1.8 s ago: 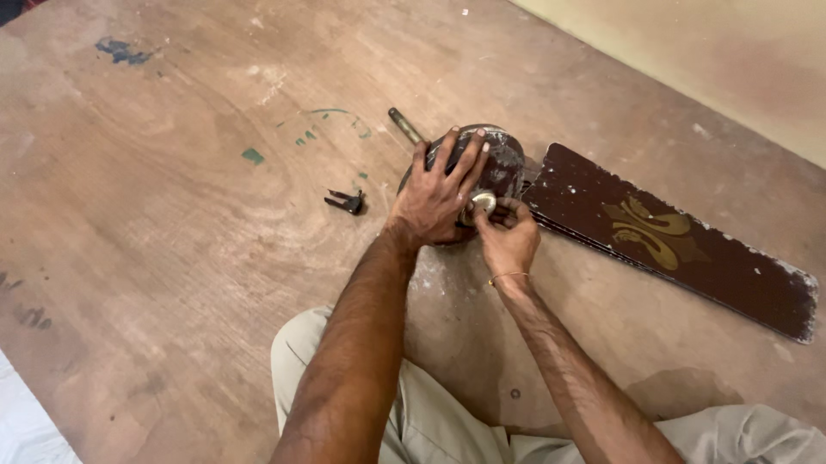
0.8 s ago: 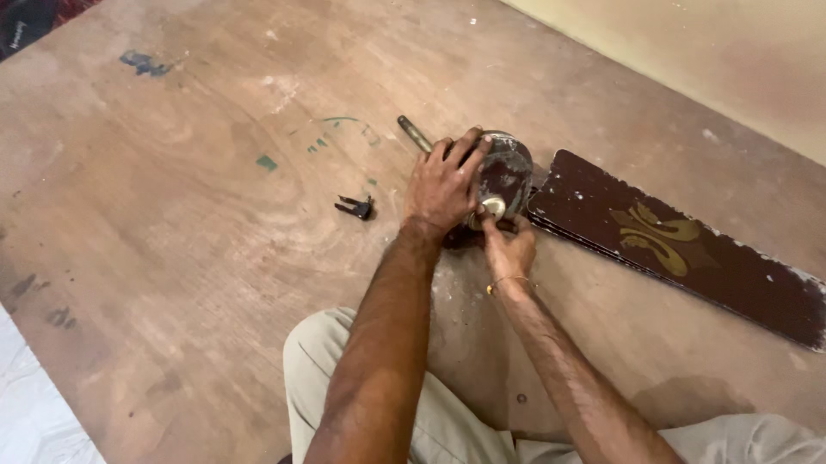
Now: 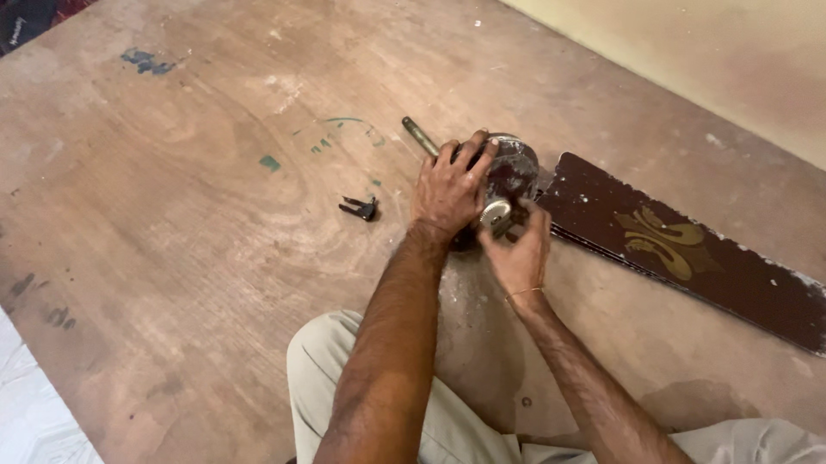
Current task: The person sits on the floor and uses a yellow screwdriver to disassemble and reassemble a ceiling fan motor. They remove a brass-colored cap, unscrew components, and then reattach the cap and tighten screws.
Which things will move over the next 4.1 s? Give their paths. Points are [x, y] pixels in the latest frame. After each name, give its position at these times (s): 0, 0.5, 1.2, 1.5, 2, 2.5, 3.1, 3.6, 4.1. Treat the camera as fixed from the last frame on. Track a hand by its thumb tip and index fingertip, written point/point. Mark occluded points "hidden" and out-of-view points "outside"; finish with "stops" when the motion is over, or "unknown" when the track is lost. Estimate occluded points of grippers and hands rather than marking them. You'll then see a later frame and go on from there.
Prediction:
round brass cap: [496, 213] [494, 213] [497, 211] [495, 216] [496, 211] [497, 220] [575, 276] [568, 292] [579, 296]
right hand: [486, 227]/[520, 201] [487, 232]/[513, 206] [487, 227]/[514, 212] [486, 239]/[512, 200] [487, 226]/[513, 207] [480, 238]/[516, 201] [569, 294]/[588, 284] [558, 295]/[587, 270] [504, 203]/[491, 130]

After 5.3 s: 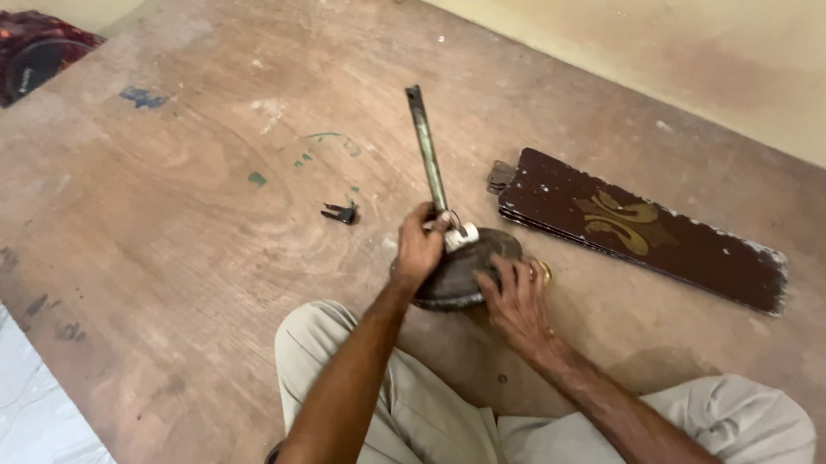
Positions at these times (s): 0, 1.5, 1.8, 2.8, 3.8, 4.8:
brown ceiling fan motor with downrod: [458, 268] [450, 255] [446, 249] stops
yellow screwdriver: [496, 282] [496, 282] [496, 282] [488, 252] [472, 252] [473, 252]
left hand: [446, 209]/[436, 200] [489, 191]/[476, 202] [442, 185]/[447, 190] [471, 253]/[421, 219] [470, 261]/[424, 208] [472, 259]/[431, 214]
right hand: [495, 292]/[478, 270] [464, 313]/[441, 286] [478, 322]/[468, 297] [490, 256]/[491, 259] [479, 251]/[475, 276] [480, 250]/[479, 277]

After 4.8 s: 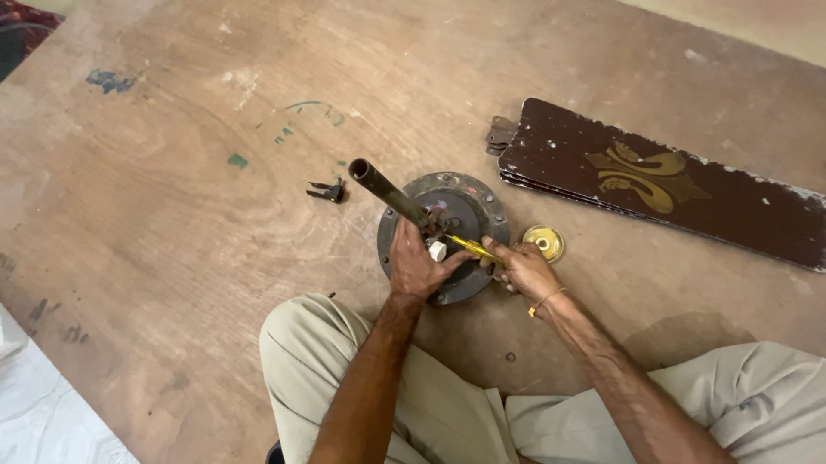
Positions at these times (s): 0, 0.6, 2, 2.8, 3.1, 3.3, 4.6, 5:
left hand: [476, 252]/[426, 204] [477, 254]/[430, 206] [467, 251]/[423, 210] stops
right hand: [485, 239]/[487, 268] [487, 244]/[488, 270] [474, 246]/[477, 267] [471, 248]/[471, 260] [469, 250]/[472, 253] [474, 236]/[475, 262] [470, 253]/[478, 247] [482, 251]/[482, 238]

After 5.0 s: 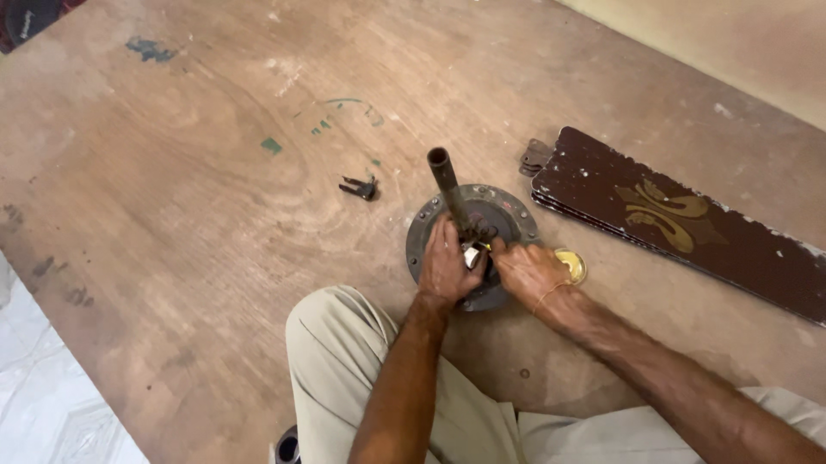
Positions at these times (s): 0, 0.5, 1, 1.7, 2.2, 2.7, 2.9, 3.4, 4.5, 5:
brown ceiling fan motor with downrod: [472, 246] [470, 247] [472, 248] [475, 246] [475, 246] [474, 248] [476, 243] [476, 237] [486, 216] [492, 185]
yellow screwdriver: [492, 249] [498, 256] [563, 245] [547, 262] [546, 268] [544, 277] [543, 284] [541, 282] [565, 231] [572, 187]
left hand: [484, 253]/[458, 215] [483, 255]/[459, 217] [486, 248]/[455, 218] [492, 245]/[461, 208] [495, 250]/[473, 217] [499, 258]/[477, 209] [505, 275]/[454, 211] [470, 279]/[462, 238] [498, 263]/[500, 197] [500, 209]/[498, 167]
right hand: [502, 257]/[504, 245] [495, 265]/[499, 252] [543, 244]/[554, 232] [534, 249]/[538, 243] [531, 255]/[533, 255] [530, 263]/[532, 266] [525, 267]/[524, 270] [513, 263]/[520, 280] [531, 210]/[527, 230] [547, 164]/[536, 190]

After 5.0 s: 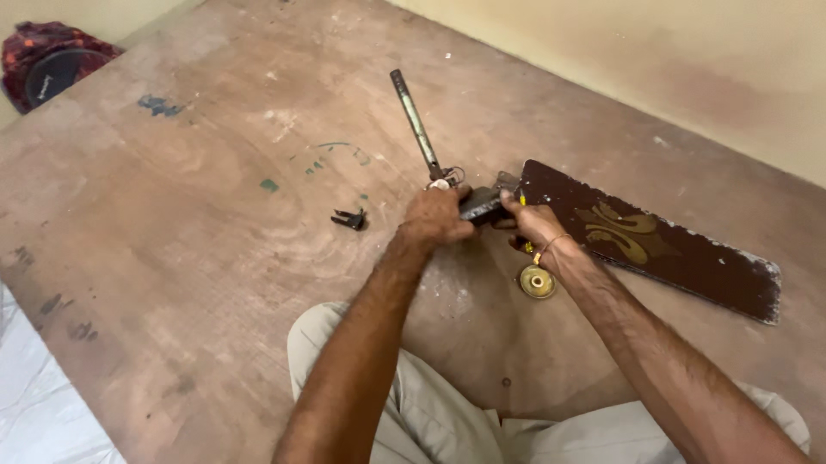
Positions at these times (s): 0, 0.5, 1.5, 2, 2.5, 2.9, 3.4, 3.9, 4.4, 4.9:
brown ceiling fan motor with downrod: [462, 210] [440, 191] [432, 175] [432, 171] [433, 175] [438, 170] [440, 169] [440, 164] [441, 166] [434, 171]
round brass cap: [537, 281] [537, 281] [537, 281] [534, 279] [487, 229] [448, 194] [449, 189] [444, 186] [449, 185] [441, 189]
yellow screwdriver: [524, 206] [498, 287] [500, 305] [509, 315] stops
left hand: [469, 229]/[467, 195] [443, 189]/[444, 155] [439, 141]/[410, 126] [442, 143]/[406, 129] [443, 146]/[405, 133] [450, 147]/[413, 135] [450, 144]/[411, 128] [451, 142]/[412, 124] [450, 145]/[412, 128] [452, 167]/[407, 128]
right hand: [506, 191]/[500, 215] [502, 299]/[496, 282] [509, 320]/[516, 308] [524, 299]/[546, 263] [481, 251]/[504, 208] [442, 215]/[460, 183] [446, 208]/[460, 179] [448, 203]/[463, 183] [439, 192]/[458, 189] [494, 236]/[497, 236]

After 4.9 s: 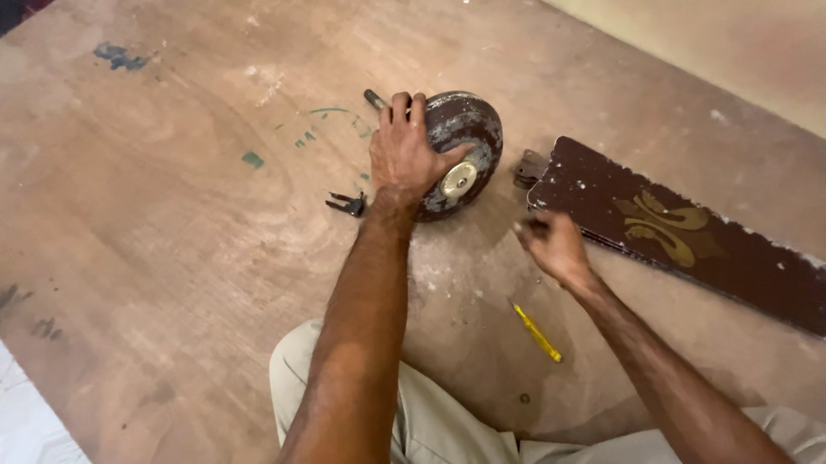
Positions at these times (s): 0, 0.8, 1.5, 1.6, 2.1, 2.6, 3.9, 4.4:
small dark screw: hidden [546, 267] [473, 190] [469, 185] [466, 184] [467, 184] stops
left hand: [472, 150]/[415, 98] [477, 146]/[428, 92] [478, 150]/[429, 96] [478, 148]/[430, 94] stops
right hand: [517, 229]/[519, 227] [548, 274]/[545, 265] [475, 197]/[474, 193] [473, 193]/[473, 187] [472, 186]/[471, 180] [476, 189]/[476, 184] [477, 184]/[476, 176] [480, 187]/[476, 174]

